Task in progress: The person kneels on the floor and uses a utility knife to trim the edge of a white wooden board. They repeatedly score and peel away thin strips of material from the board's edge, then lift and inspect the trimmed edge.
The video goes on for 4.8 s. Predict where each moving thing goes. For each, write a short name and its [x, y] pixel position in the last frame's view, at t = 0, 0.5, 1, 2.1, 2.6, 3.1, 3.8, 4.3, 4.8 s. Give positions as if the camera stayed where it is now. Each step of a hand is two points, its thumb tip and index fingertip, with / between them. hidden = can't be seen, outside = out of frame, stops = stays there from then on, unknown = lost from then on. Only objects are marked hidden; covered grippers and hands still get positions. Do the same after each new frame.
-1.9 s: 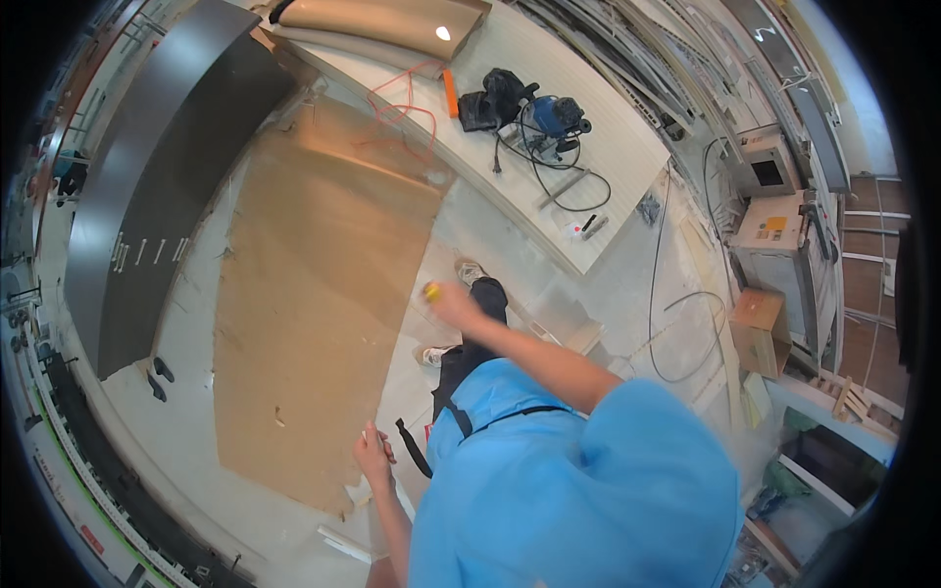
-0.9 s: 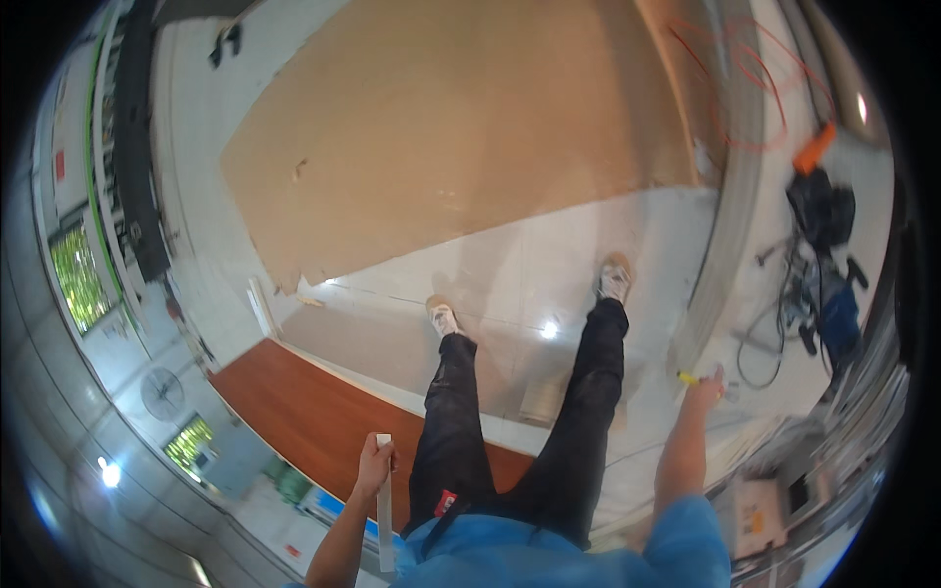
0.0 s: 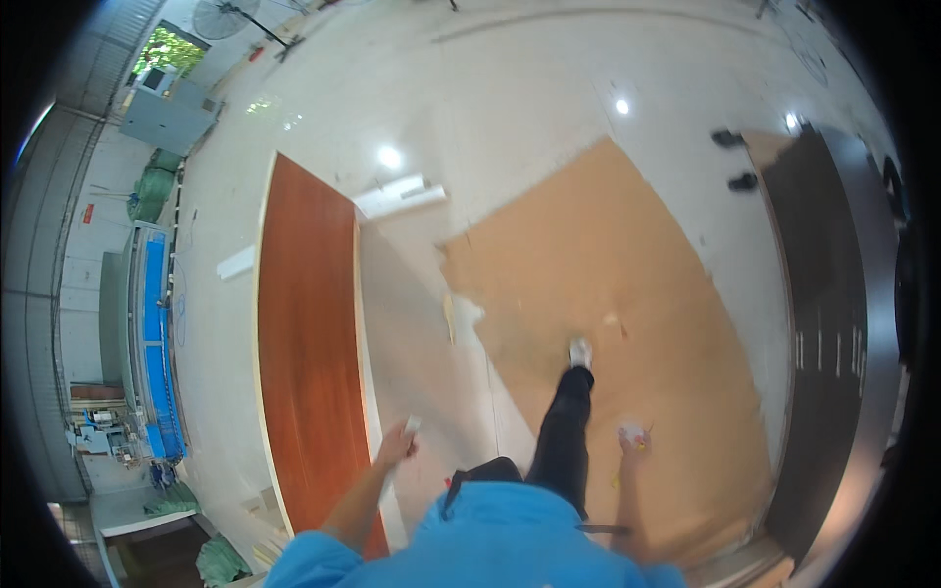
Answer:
yellow utility knife: [647, 438] [506, 233] [392, 106] [378, 166] [382, 165] [397, 178] [393, 189] stops
glue bottle with red cap: [632, 434] [509, 97] [377, 116] [381, 171] [371, 166] stops
thin cream edging strip: [406, 438] [473, 433] [371, 187] [404, 204] [407, 203] stops
left hand: [414, 430]/[416, 430] [467, 417]/[476, 420] [367, 183]/[376, 187] [401, 201]/[404, 205] [407, 200]/[411, 205] [407, 202]/[408, 207] [401, 200]/[404, 202] stops
right hand: [623, 435]/[640, 427] [513, 111]/[523, 98] [381, 118]/[385, 112] [384, 165]/[372, 174] [384, 167]/[384, 171] [391, 183]/[400, 184] [389, 191]/[397, 190] [390, 191]/[398, 191] [393, 190]/[389, 194]

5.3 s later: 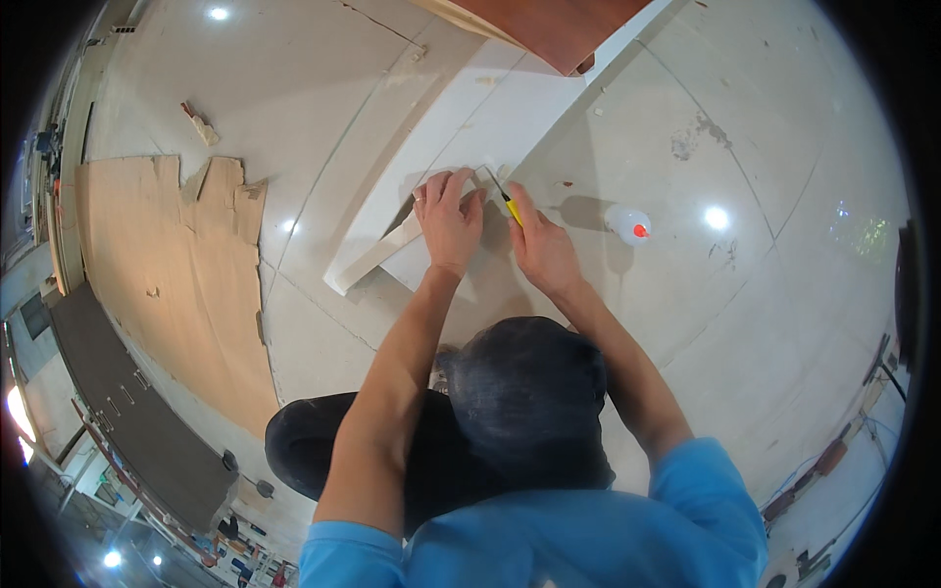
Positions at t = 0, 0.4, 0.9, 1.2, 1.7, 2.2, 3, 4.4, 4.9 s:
right hand: [513, 222]/[519, 197] [511, 223]/[518, 204] [509, 221]/[517, 199] [509, 222]/[516, 200] [512, 223]/[518, 201] [513, 224]/[518, 202] [515, 228]/[520, 203] [513, 222]/[527, 219] [509, 221]/[525, 217]

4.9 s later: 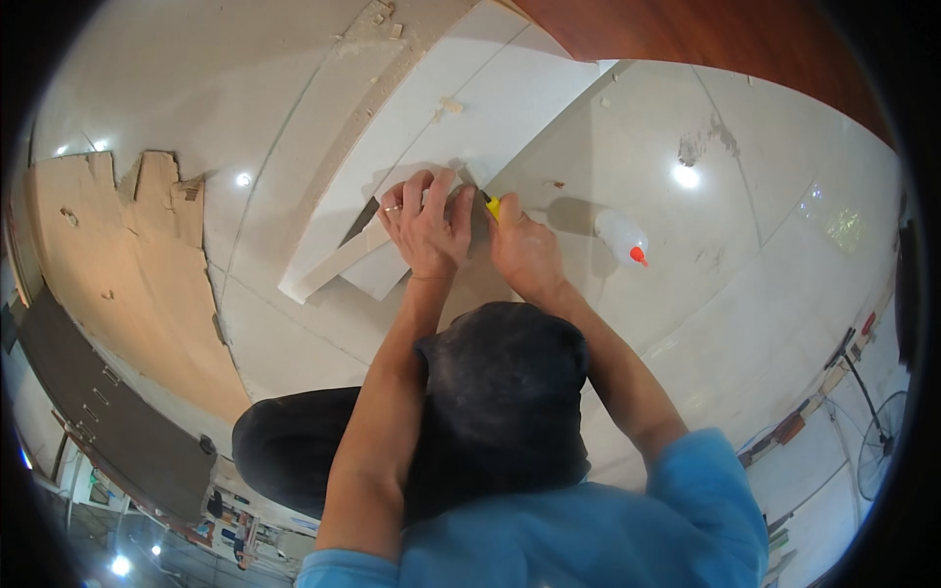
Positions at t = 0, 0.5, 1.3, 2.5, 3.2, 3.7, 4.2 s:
yellow utility knife: [493, 207] [489, 203] [491, 213] [509, 210] [551, 223] [703, 280] [700, 258]
thin cream edging strip: [370, 238] [376, 237] [373, 238] [370, 234] [394, 206] [283, 208] [273, 244]
left hand: [470, 190]/[452, 172] [466, 188]/[446, 172] [465, 190]/[443, 176] [469, 186]/[448, 165] [472, 186]/[446, 163] [428, 104]/[369, 47] [464, 184]/[434, 118]
right hand: [487, 217]/[505, 212] [486, 219]/[502, 214] [485, 224]/[503, 219] [504, 227]/[513, 211] [542, 239]/[550, 225] [678, 291]/[670, 269] [670, 268]/[651, 266]

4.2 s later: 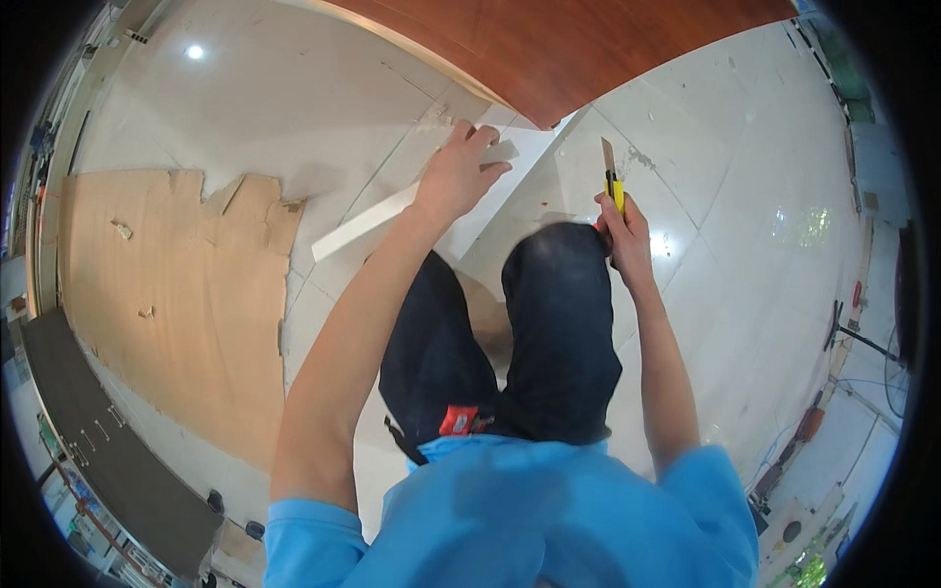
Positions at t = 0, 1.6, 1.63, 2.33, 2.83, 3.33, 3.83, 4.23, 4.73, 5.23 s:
yellow utility knife: [616, 191] [514, 368] [514, 364] [629, 168] [534, 216] [514, 212] [520, 219] [522, 218] [511, 221] [512, 219]
thin cream edging strip: [404, 201] [382, 439] [383, 442] [392, 203] [420, 230] [427, 232] stops
left hand: [504, 167]/[490, 143] [496, 417]/[490, 394] [497, 414]/[490, 391] [427, 210]/[389, 200] [479, 202]/[463, 178] [485, 208]/[480, 192] [491, 206]/[488, 192] stops
right hand: [601, 196]/[597, 209] [543, 406]/[526, 396] [538, 396]/[523, 385] [614, 185]/[610, 166] [532, 223]/[528, 221] [521, 219]/[517, 225] [522, 222]/[518, 228] [524, 216]/[517, 221] [513, 223]/[511, 226] [513, 221]/[511, 225]

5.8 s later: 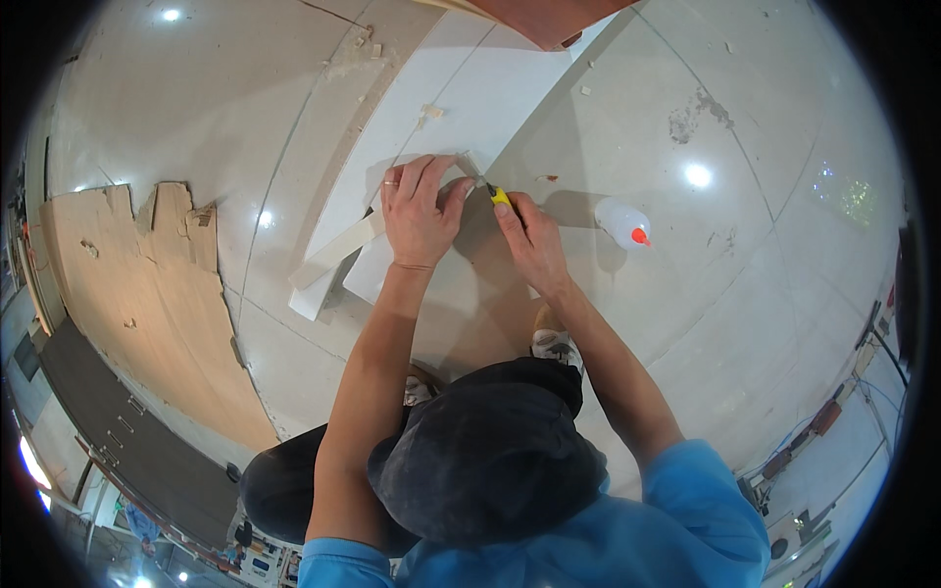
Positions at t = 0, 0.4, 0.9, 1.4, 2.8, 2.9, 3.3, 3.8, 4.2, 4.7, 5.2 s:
right hand: [500, 206]/[500, 205] [500, 205]/[500, 207] [500, 206]/[509, 211] [498, 209]/[511, 213] [497, 213]/[516, 221] [499, 213]/[518, 221] [492, 209]/[515, 219] [487, 198]/[511, 208] [490, 212]/[512, 223] stops

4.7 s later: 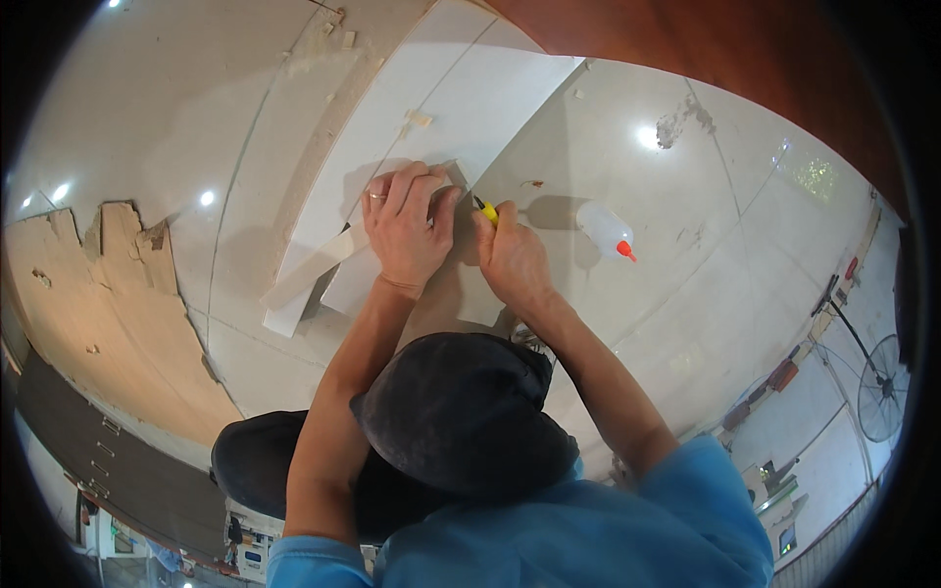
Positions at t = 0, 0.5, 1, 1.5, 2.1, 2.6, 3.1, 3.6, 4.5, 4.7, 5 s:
yellow utility knife: [488, 212] [486, 212] [490, 206] [486, 195] [483, 204] [478, 194] [473, 179] [465, 177] [477, 172] [477, 173] [480, 179]
thin cream edging strip: [351, 241] [352, 240] [349, 242] [348, 238] [351, 238] [349, 238] [341, 225] [348, 235] stops
left hand: [452, 192]/[442, 177] [449, 194]/[441, 176] [450, 189]/[442, 171] [448, 182]/[436, 165] [448, 184]/[435, 169] [445, 181]/[432, 166] [437, 167]/[422, 148] [437, 174]/[429, 162] [445, 178]/[439, 166] stops
right hand: [473, 218]/[496, 227] [473, 217]/[497, 230] [476, 211]/[502, 226] [471, 200]/[495, 210] [469, 209]/[493, 216] [465, 199]/[490, 210] [464, 188]/[483, 194] [482, 204]/[480, 178] [488, 200]/[493, 185] [486, 202]/[491, 186] [494, 213]/[496, 197]

